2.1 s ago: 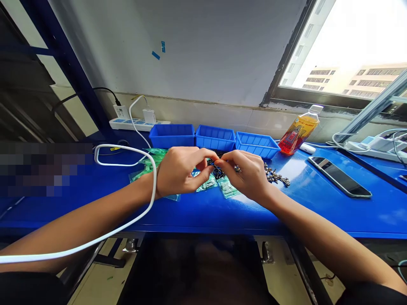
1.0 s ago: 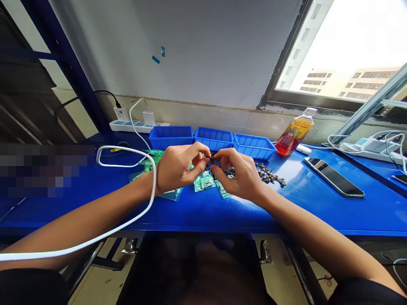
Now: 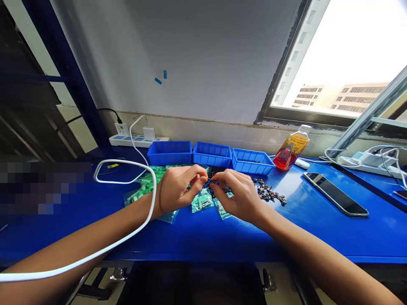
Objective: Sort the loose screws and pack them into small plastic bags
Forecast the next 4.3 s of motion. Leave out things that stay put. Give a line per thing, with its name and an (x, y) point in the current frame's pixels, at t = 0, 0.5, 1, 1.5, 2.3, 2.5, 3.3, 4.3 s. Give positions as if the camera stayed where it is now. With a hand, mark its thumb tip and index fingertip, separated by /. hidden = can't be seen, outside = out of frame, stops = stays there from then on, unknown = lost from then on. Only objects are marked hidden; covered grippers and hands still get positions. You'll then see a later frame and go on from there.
small black screw: (209, 180) (208, 180) (209, 181) (212, 181) (217, 176) hidden hidden hidden
left hand: (206, 179)/(206, 180) (203, 176)/(201, 184) (205, 180)/(198, 192) (206, 180)/(207, 187) (206, 183)/(206, 190) (203, 191)/(204, 193) (204, 202)/(204, 189) (202, 195)/(211, 180)
right hand: (213, 183)/(212, 185) (210, 182)/(210, 181) (212, 182)/(212, 184) (215, 179)/(216, 186) (220, 175)/(219, 178) (226, 155)/(224, 154) (207, 202)/(204, 200) (205, 203)/(209, 202)

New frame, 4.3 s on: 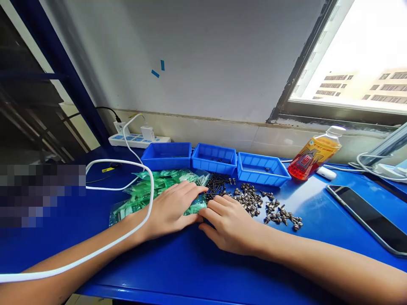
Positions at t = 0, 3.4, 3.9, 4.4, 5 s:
small green plastic bag of parts: (196, 206) (200, 219) (210, 205) (208, 184) (213, 186)
right hand: (199, 224)/(204, 221) (216, 216)/(211, 222) (220, 205)/(215, 213) (220, 196)/(214, 196) (219, 191)/(219, 197)

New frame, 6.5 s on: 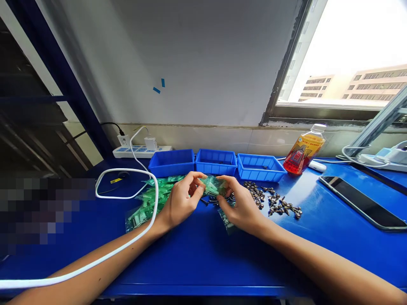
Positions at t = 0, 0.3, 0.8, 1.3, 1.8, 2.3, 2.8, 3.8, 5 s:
left hand: (205, 184)/(206, 178) (209, 189)/(213, 175) (206, 193)/(210, 173) (207, 195)/(213, 175) (208, 196)/(212, 176) (208, 195)/(212, 176) (208, 194)/(210, 175) (208, 194)/(211, 175) (207, 191)/(206, 193)
right hand: (220, 195)/(215, 180) (223, 189)/(219, 187) (220, 190)/(215, 188) (223, 190)/(216, 192) (223, 192)/(215, 191) (219, 195)/(216, 194) (222, 194)/(213, 189) (222, 195)/(212, 192) (214, 200)/(214, 189)

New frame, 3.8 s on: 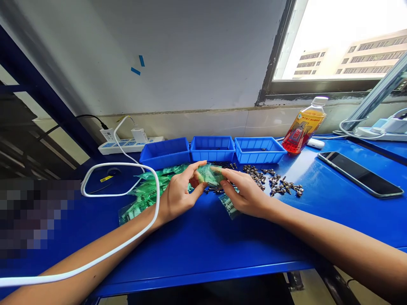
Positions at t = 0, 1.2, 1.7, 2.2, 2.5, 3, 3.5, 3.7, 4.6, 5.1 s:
small green plastic bag of parts: (211, 175) (211, 182) (210, 180) (204, 176) (207, 175) (207, 177) (207, 177) (209, 179) (210, 184) (209, 188)
left hand: (207, 183)/(208, 163) (206, 180)/(205, 182) (206, 176)/(205, 180) (201, 169)/(203, 172) (203, 178)/(205, 176) (203, 178)/(202, 178) (202, 176)/(200, 178) (206, 179)/(202, 180) (206, 186)/(209, 187) (207, 189)/(210, 191)
right hand: (221, 182)/(211, 181) (214, 188)/(212, 177) (219, 176)/(216, 183) (212, 175)/(210, 177) (214, 172)/(210, 175) (213, 175)/(208, 177) (212, 176)/(212, 175) (214, 179)/(214, 180) (218, 187)/(217, 193) (215, 190)/(214, 194)

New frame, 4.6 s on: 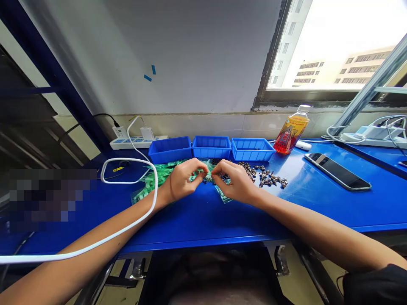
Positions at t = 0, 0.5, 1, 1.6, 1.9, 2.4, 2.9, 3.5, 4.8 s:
right hand: (215, 174)/(213, 179) (212, 177)/(211, 180) (210, 179)/(210, 182) stops

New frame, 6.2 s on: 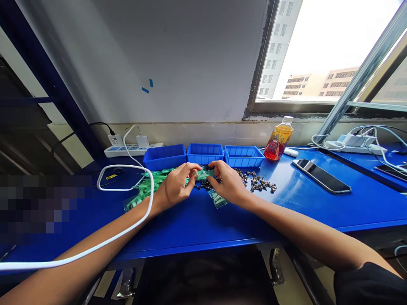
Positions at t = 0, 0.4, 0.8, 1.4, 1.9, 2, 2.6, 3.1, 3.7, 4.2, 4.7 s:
small green plastic bag of parts: (205, 175) (204, 173) (201, 171) (198, 172) (195, 176) (195, 176) (204, 173) (204, 176) (203, 173) (196, 169) (201, 169)
left hand: (195, 175)/(201, 171) (193, 174)/(199, 177) (186, 173)/(190, 181) (192, 172)/(196, 175) (194, 172)/(192, 178) (195, 166)/(190, 182) (197, 171)/(197, 173) (196, 172)/(197, 173) (200, 167)/(198, 164) (193, 167)/(192, 157) (201, 176)/(202, 177)
right hand: (210, 177)/(207, 168) (210, 177)/(207, 172) (203, 188)/(199, 178) (202, 189)/(192, 181) (200, 198)/(190, 186) (200, 198)/(190, 187) (202, 181)/(205, 181) (202, 184)/(205, 189) (214, 174)/(197, 165) (206, 174)/(202, 176) (208, 173)/(201, 175)

